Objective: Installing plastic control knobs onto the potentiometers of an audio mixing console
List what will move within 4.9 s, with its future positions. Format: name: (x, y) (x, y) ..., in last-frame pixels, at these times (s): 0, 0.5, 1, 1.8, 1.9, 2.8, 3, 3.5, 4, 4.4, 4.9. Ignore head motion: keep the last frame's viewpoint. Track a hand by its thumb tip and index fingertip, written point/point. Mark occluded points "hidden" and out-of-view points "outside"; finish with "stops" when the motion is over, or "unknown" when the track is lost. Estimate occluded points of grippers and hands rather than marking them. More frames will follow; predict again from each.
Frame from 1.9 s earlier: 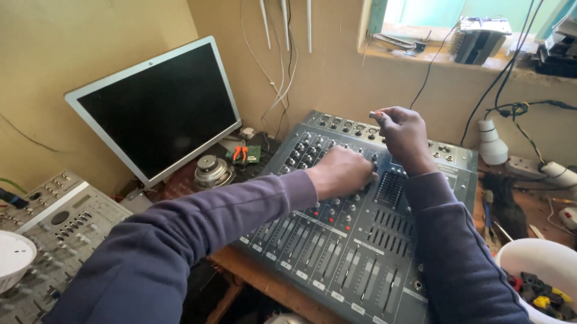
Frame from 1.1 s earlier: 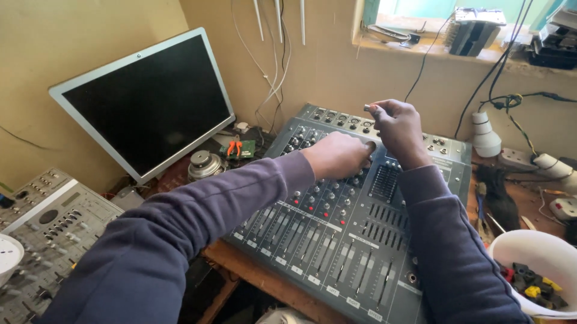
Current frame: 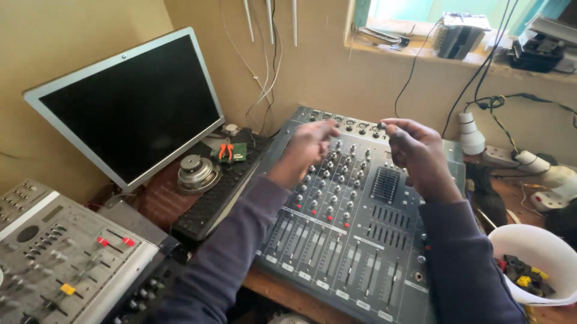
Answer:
yellow fader cap: hidden hidden hidden hidden hidden (306, 127) (303, 128) (295, 135) (287, 143) hidden hidden
dark grey rotary knob: (382, 125) (303, 127) (288, 133) (285, 138) (285, 138) hidden hidden hidden hidden hidden hidden
dark grey rotary knob: hidden hidden hidden hidden hidden hidden hidden hidden (264, 146) (276, 127) (292, 123)
left hand: (335, 126)/(338, 131) (271, 113)/(278, 122) (281, 133)/(287, 133) (275, 137)/(282, 137) (275, 136)/(282, 137) (271, 140)/(276, 138) (269, 131)/(276, 133) (245, 126)/(256, 129) (237, 123)/(260, 124) (246, 130)/(259, 129) (261, 139)/(267, 138)
right hand: (391, 129)/(383, 123) (304, 123)/(306, 125) (291, 130)/(296, 132) (287, 136)/(287, 136) (285, 135)/(285, 136) (307, 130)/(293, 121) (306, 131)/(291, 121) (304, 123)/(298, 123) (267, 141)/(260, 134) (282, 127)/(275, 122) (299, 125)/(289, 118)

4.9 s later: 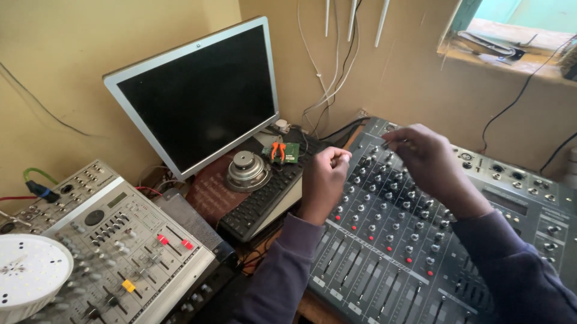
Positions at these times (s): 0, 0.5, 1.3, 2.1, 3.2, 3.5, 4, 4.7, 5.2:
yellow fader cap: hidden hidden hidden hidden (398, 160) (396, 165) (392, 172) (387, 183) (422, 169)
dark grey rotary knob: (386, 145) (357, 167) hidden hidden hidden hidden hidden hidden hidden
dark grey rotary knob: hidden hidden hidden (335, 174) (367, 153) (355, 177) (357, 178) hidden hidden
handful of grey knobs: hidden hidden hidden (331, 165) (343, 159) (334, 161) (321, 164) (353, 171) (360, 165)
left hand: (346, 158)/(351, 156) (350, 163)/(353, 162) (340, 152)/(346, 148) (335, 155)/(342, 136) (359, 153)/(359, 150) (326, 144)/(330, 143) (316, 148)/(327, 143) (352, 149)/(357, 134) (385, 154)/(386, 151)
right hand: (393, 147)/(384, 138) (365, 166)/(360, 166) (384, 158)/(371, 152) (336, 176)/(342, 165) (364, 154)/(365, 146) (357, 177)/(364, 172) (364, 182)/(364, 180) (356, 182)/(361, 169) (384, 167)/(387, 148)

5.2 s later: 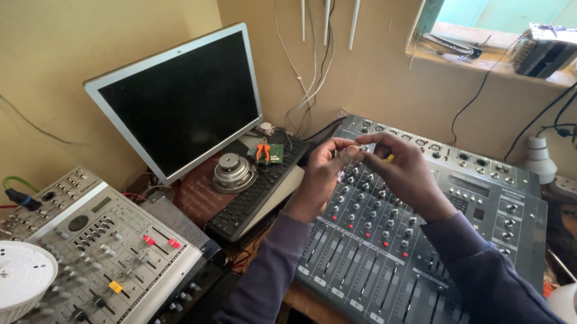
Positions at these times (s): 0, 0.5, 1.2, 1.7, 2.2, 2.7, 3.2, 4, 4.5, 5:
yellow fader cap: (390, 157) (398, 152) hidden hidden hidden hidden (434, 169) (313, 243) (310, 256) hidden
handful of grey knobs: (336, 158) (343, 150) (341, 156) (340, 160) (349, 165) hidden hidden hidden hidden hidden
left hand: (357, 146)/(358, 144) (365, 145)/(361, 138) (334, 149)/(329, 139) (360, 166)/(358, 153) (365, 171)/(363, 162) (367, 172)/(354, 167) (370, 170)/(354, 170) (317, 252)/(317, 242) (314, 266)/(314, 253) (303, 256)/(304, 249)
right hand: (357, 158)/(359, 141) (367, 144)/(367, 138) (360, 163)/(365, 157) (366, 165)/(365, 158) (400, 161)/(399, 153) (439, 153)/(434, 137) (444, 170)/(431, 156) (417, 186)/(406, 163) stops

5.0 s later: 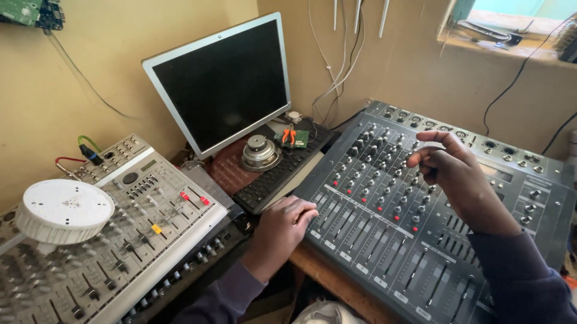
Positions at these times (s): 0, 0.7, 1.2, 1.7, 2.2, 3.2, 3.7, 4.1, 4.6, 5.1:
left hand: (316, 217)/(317, 210) (316, 211)/(313, 209) (316, 210)/(313, 212) (314, 209)/(312, 210) (312, 206)/(313, 208) (316, 211)/(314, 211) (317, 214)/(316, 215) (313, 215)/(314, 207) (321, 221)/(315, 213) outside
right hand: (429, 158)/(419, 140) (415, 154)/(416, 134) (416, 153)/(428, 140) (422, 151)/(436, 136) (424, 151)/(438, 134) (437, 152)/(454, 136) outside outside outside outside

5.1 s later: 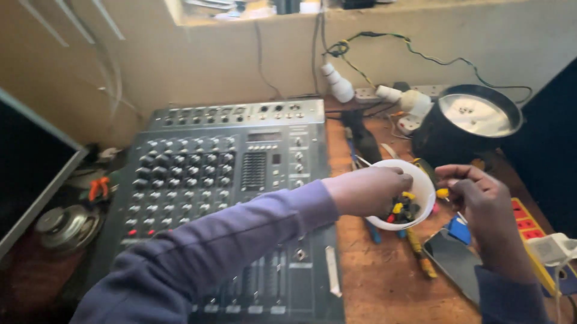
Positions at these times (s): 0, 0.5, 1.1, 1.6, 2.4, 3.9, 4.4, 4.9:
handful of assorted knobs: hidden hidden hidden (392, 183) (397, 171) (401, 180) (394, 175) (394, 176)
white plastic tub of knobs: (398, 195) (400, 189) (409, 178) stops
left hand: (387, 199)/(405, 191) (389, 213)/(410, 184) (400, 190)/(426, 202) (395, 175)/(408, 160) (401, 181)/(418, 166) (397, 181)/(413, 164) (389, 157)/(406, 159) (392, 177)/(415, 161)
right hand: (453, 184)/(439, 174) (457, 183)/(445, 177) (464, 180)/(454, 173) (446, 172)/(432, 163) (402, 179)/(394, 161) (462, 154)/(455, 148) (406, 172)/(389, 158) (404, 175)/(399, 169)

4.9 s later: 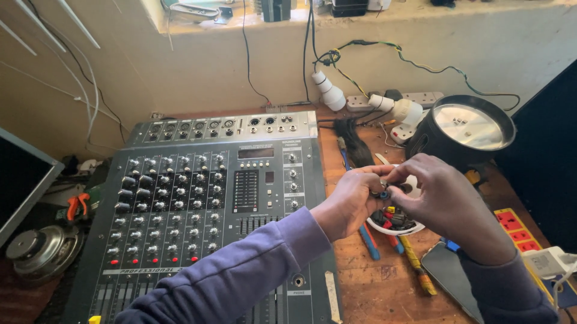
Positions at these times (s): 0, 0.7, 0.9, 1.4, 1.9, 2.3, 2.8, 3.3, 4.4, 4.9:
left hand: (381, 193)/(403, 174) (381, 191)/(398, 172) (382, 191)/(400, 171) (387, 198)/(409, 175) (393, 168)/(398, 175) (391, 199)/(396, 206) (400, 207)/(397, 215) (394, 211)/(401, 213) (385, 182)/(389, 186) (376, 183)/(390, 177)
right hand: (394, 192)/(388, 186) (433, 156)/(413, 156) (421, 165)/(408, 169) (392, 195)/(386, 180) (464, 174)/(467, 167) (469, 180)/(456, 179) (441, 197)/(423, 195) (444, 192)/(416, 182) (395, 232)/(403, 223) (401, 219)/(406, 217)

